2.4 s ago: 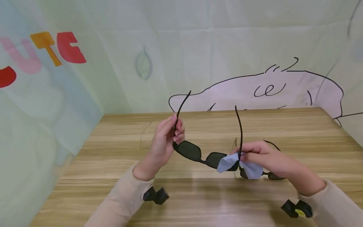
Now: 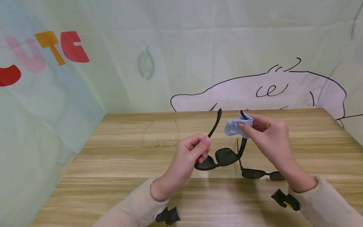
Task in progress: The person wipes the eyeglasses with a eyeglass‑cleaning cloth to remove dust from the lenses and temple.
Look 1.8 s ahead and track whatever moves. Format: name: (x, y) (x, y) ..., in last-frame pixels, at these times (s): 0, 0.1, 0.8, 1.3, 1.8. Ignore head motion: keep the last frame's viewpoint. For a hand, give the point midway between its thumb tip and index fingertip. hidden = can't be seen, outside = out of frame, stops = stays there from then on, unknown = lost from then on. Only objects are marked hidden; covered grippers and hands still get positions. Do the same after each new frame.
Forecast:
black sunglasses with green-tinted lenses: (218, 161) (218, 161) (218, 155) (223, 145) (221, 143)
light blue cleaning cloth: (239, 125) (238, 124) (221, 129) (221, 132) (218, 137)
left hand: (203, 144) (203, 144) (205, 137) (213, 143) (210, 144)
right hand: (234, 121) (234, 118) (219, 121) (216, 125) (211, 130)

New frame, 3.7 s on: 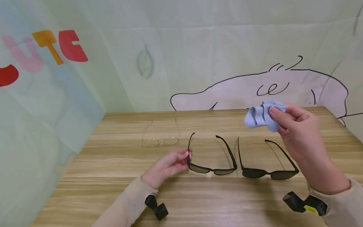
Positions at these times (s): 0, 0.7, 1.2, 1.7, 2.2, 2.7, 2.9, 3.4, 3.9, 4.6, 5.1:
light blue cleaning cloth: (265, 116) (265, 120) (267, 121) (267, 122) (264, 123) (236, 127) (222, 129) (212, 141) (211, 144) (220, 140) (213, 148)
gold wire-frame eyeglasses: (161, 139) (161, 139) (161, 139) (161, 139) (166, 132) (190, 128) (212, 130) (233, 133) (232, 134) (234, 135) (231, 136)
left hand: (184, 151) (177, 154) (150, 136) (141, 142) (147, 137) (167, 130) (183, 131) (203, 131) (199, 132) stops
right hand: (264, 109) (265, 114) (265, 115) (265, 117) (262, 118) unknown

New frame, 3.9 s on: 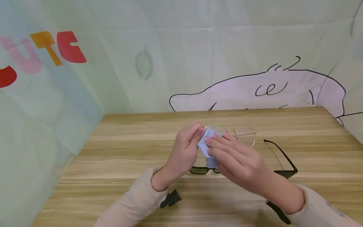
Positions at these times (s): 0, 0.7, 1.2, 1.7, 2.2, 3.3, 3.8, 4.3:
light blue cleaning cloth: (209, 145) (217, 141) (210, 149) (215, 147) (221, 143) (209, 149) (220, 142) (208, 147)
gold wire-frame eyeglasses: (230, 134) (232, 136) (229, 137) (228, 140) (218, 133) (226, 136) (222, 136) (227, 135)
left hand: (198, 133) (198, 136) (198, 134) (201, 139) (191, 130) (195, 133) stops
right hand: (206, 151) (212, 140) (208, 150) (211, 144) (217, 142) (206, 153) (216, 142) (205, 152)

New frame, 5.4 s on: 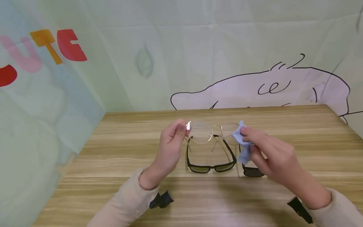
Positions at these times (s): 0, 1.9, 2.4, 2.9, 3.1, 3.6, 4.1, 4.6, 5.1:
light blue cleaning cloth: (243, 141) (229, 145) (238, 154) (233, 148) (231, 149) (234, 158) (239, 146) (227, 144) (240, 137)
gold wire-frame eyeglasses: (216, 131) (216, 134) (215, 134) (218, 137) (218, 136) (216, 135) (214, 134) (218, 134) (225, 135)
left hand: (181, 129) (187, 128) (182, 127) (188, 130) (187, 129) unknown
right hand: (239, 140) (227, 144) (236, 154) (230, 145) (229, 148) (232, 158) (233, 141) (224, 148) (239, 135)

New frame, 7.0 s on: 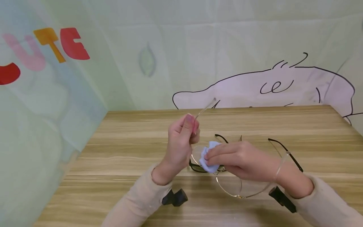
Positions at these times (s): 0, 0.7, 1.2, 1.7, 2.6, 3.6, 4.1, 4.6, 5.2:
light blue cleaning cloth: (210, 158) (212, 162) (208, 158) (210, 162) (207, 161) (226, 150) (228, 170) (226, 168) (222, 169)
gold wire-frame eyeglasses: (219, 173) (223, 175) (225, 169) (222, 173) (226, 169) (213, 161) (205, 159) (201, 161) (204, 163)
left hand: (188, 125) (193, 129) (195, 134) (193, 131) (191, 132) (176, 126) (165, 119) (164, 118) (167, 121)
right hand: (206, 162) (208, 168) (205, 159) (206, 162) (202, 157) (225, 148) (222, 169) (216, 173) (212, 173)

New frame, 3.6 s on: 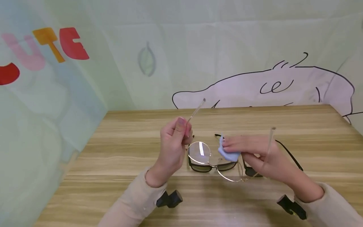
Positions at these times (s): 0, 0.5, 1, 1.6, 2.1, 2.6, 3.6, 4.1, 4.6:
light blue cleaning cloth: (227, 151) (229, 171) (227, 169) (224, 170) (228, 174) (228, 175) (212, 175) (215, 171) (249, 157)
gold wire-frame eyeglasses: (215, 163) (207, 161) (203, 163) (206, 165) (207, 166) (203, 164) (206, 166) (207, 164) (208, 154)
left hand: (178, 128) (166, 120) (166, 120) (169, 122) (170, 121) (166, 118) (172, 117) stops
right hand: (226, 149) (224, 169) (218, 174) (214, 174) (217, 175) (219, 174) (210, 177) (212, 171) (229, 150)

